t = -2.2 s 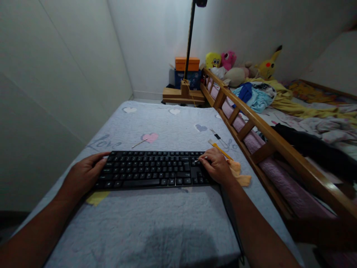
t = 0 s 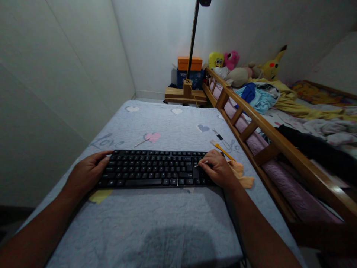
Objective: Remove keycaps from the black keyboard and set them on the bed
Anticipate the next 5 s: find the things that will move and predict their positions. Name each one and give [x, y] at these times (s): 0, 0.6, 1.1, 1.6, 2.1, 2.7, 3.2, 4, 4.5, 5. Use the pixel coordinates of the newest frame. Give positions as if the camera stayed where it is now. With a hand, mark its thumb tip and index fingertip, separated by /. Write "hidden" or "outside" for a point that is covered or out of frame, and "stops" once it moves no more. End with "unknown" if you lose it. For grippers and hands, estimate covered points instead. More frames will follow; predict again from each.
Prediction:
small white-tipped cotton swab: [201, 164] [198, 161] [198, 157] [199, 159] [202, 159] [208, 158] [212, 158] [203, 158] [200, 159] [207, 158]
right hand: [200, 163]/[199, 168] [198, 161]/[196, 164] [197, 157]/[196, 160] [199, 158]/[198, 162] [201, 158]/[200, 162] [208, 157]/[207, 162] [212, 156]/[213, 161] [203, 158]/[202, 162] [200, 159]/[199, 162] [206, 157]/[206, 162]

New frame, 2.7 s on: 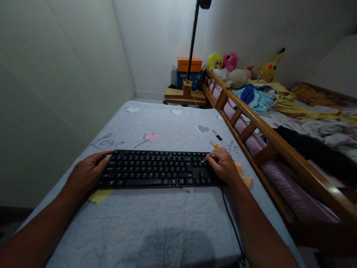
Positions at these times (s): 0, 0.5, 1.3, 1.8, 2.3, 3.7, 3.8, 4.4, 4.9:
small white-tipped cotton swab: [208, 159] [212, 158] [203, 158] [200, 160] [206, 158] [205, 160] [204, 160] [212, 158] [212, 161]
right hand: [207, 157]/[207, 162] [211, 156]/[212, 161] [203, 158]/[202, 162] [200, 159]/[198, 162] [206, 157]/[205, 162] [204, 159]/[203, 162] [204, 159]/[202, 162] [211, 157]/[210, 161] [212, 158]/[212, 164]

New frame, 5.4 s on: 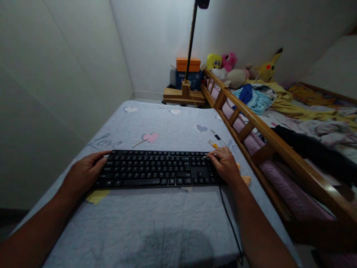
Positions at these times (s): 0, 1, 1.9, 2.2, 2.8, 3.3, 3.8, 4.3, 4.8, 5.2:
small white-tipped cotton swab: [210, 156] [210, 162] [208, 162] [206, 162] [206, 159] stops
right hand: [209, 155]/[207, 158] [209, 160]/[209, 165] [207, 160]/[207, 166] [206, 160]/[205, 165] [206, 157]/[205, 162] stops

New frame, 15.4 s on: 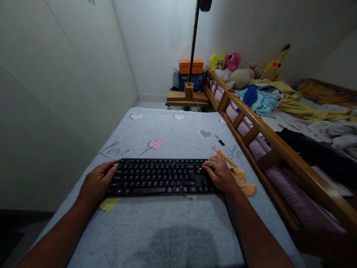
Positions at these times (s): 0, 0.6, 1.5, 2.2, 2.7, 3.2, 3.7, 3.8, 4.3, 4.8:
right hand: [205, 166]/[203, 170] [203, 170]/[201, 175] [199, 165]/[196, 166] [199, 164]/[197, 165] [204, 163]/[201, 165] [203, 165]/[201, 169] [201, 166]/[199, 169] [203, 166]/[201, 169] [204, 163]/[201, 166] [205, 163]/[202, 165]

